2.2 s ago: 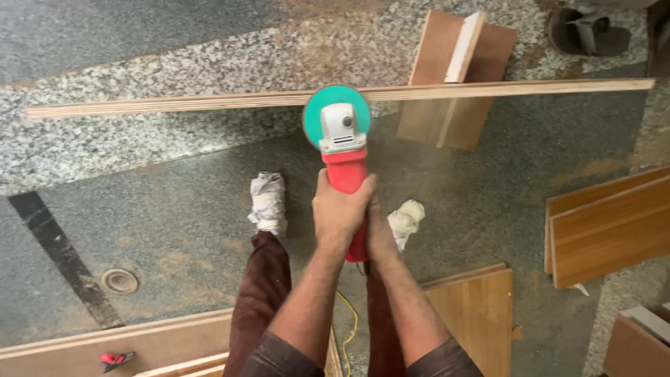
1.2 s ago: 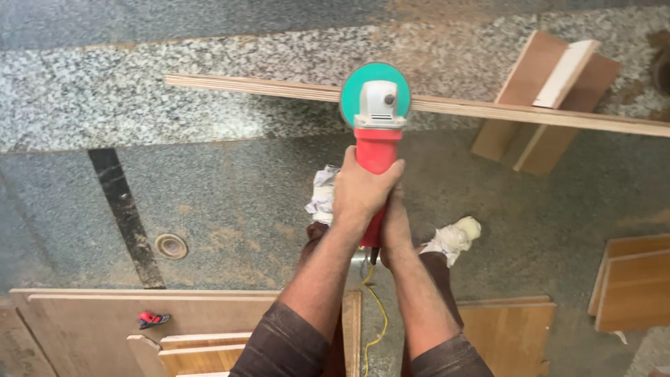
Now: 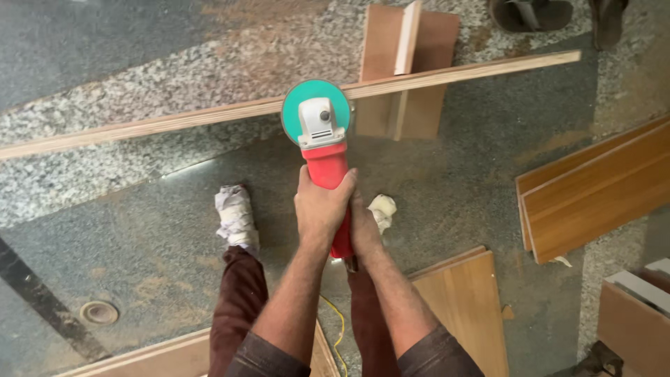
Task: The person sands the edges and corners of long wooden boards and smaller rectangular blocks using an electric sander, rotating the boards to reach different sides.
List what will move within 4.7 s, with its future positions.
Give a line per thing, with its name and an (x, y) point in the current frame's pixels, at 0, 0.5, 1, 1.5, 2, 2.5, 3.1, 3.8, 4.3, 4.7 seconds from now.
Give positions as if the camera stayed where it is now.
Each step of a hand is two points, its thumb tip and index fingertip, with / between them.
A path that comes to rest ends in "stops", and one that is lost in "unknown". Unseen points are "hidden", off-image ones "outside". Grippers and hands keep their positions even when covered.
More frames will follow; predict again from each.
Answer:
red electric sander with green disc: (326, 160) (421, 125) (432, 106) (346, 118) (308, 154) (446, 128) (484, 100) (406, 107) (319, 139) (379, 141)
left hand: (353, 171)/(322, 167) (453, 144)/(411, 136) (459, 126)/(417, 120) (370, 134)/(333, 133) (341, 158)/(308, 158) (483, 144)/(437, 140) (522, 120)/(471, 115) (441, 127)/(395, 123) (354, 147)/(320, 148) (417, 154)/(376, 152)
right hand: (360, 188)/(333, 203) (449, 160)/(409, 163) (450, 140)/(417, 142) (376, 152)/(346, 157) (346, 176)/(327, 204) (476, 162)/(434, 166) (510, 138)/(465, 146) (439, 143)/(400, 150) (362, 165)/(340, 197) (420, 168)/(392, 181)

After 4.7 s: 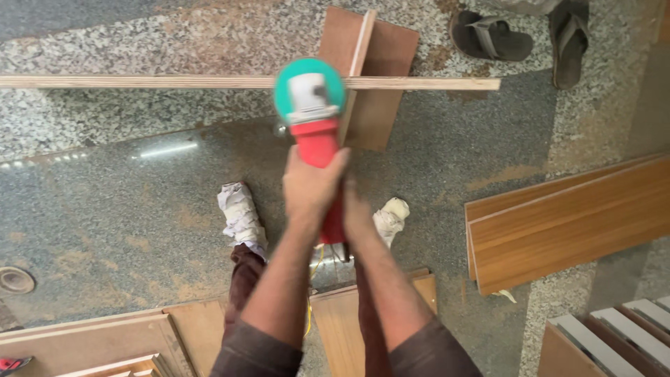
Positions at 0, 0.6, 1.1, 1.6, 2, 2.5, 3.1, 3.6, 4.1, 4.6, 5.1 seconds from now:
red electric sander with green disc: (316, 138) (418, 133) (198, 134) (311, 141) (466, 148) (319, 139) (468, 171) (465, 198) (466, 147) (456, 135) (458, 129)
left hand: (346, 153)/(312, 148) (436, 161)/(394, 146) (231, 140)/(209, 138) (345, 155)/(311, 150) (483, 174)/(440, 156) (362, 149)/(331, 141) (495, 200)/(449, 180) (490, 235)/(453, 219) (493, 169)/(454, 167) (477, 155)/(442, 152) (484, 144)/(446, 146)
right hand: (353, 170)/(333, 183) (429, 170)/(396, 166) (247, 165)/(243, 195) (347, 175)/(326, 190) (468, 179)/(429, 179) (353, 177)/(330, 177) (492, 212)/(443, 200) (490, 216)/(459, 221) (454, 155)/(460, 151) (444, 142)/(455, 134) (445, 140)/(455, 131)

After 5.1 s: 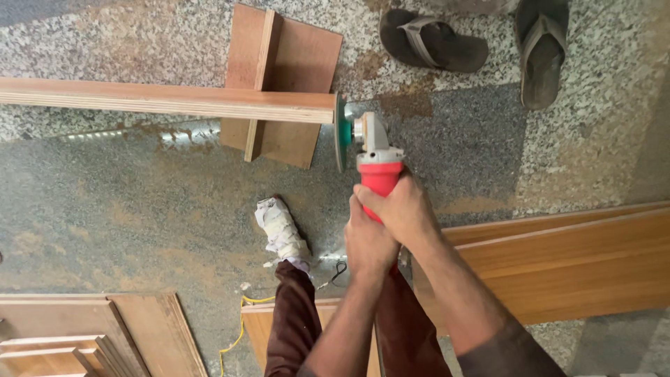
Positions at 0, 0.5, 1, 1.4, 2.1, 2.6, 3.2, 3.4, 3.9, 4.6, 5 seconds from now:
red electric sander with green disc: (379, 176) (367, 161) (364, 160) (365, 165) (362, 169) (357, 141) (357, 144) (358, 147) (353, 153) (368, 131) (368, 131)
left hand: (400, 203)/(364, 194) (388, 186)/(354, 182) (385, 189)/(354, 184) (388, 197)/(353, 188) (384, 191)/(346, 181) (376, 158)/(349, 151) (375, 172)/(343, 163) (376, 178)/(340, 170) (372, 182)/(340, 177) (386, 150)/(356, 145) (387, 152)/(354, 146)
right hand: (357, 189)/(382, 174) (349, 176)/(373, 167) (346, 177)/(371, 168) (345, 185)/(372, 172) (344, 183)/(366, 174) (341, 156)/(361, 157) (338, 160)/(358, 157) (337, 164)/(358, 160) (332, 167)/(361, 161) (351, 146)/(365, 151) (351, 146)/(364, 152)

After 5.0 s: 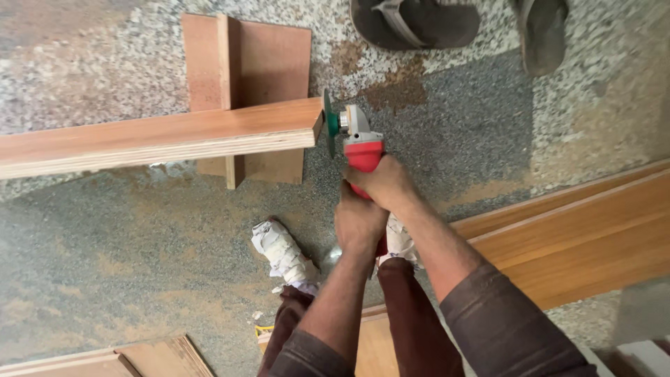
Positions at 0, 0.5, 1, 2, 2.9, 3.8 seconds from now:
red electric sander with green disc: (363, 154) (376, 249) (315, 367) (359, 284) (266, 251) (33, 323)
left hand: (387, 181)/(351, 174) (402, 307)/(362, 285) outside (387, 349)/(347, 298) (276, 301)/(251, 266) (33, 351)/(72, 328)
right hand: (347, 173)/(363, 173) (352, 270)/(383, 249) outside outside/(360, 340) (270, 361)/(283, 324) outside

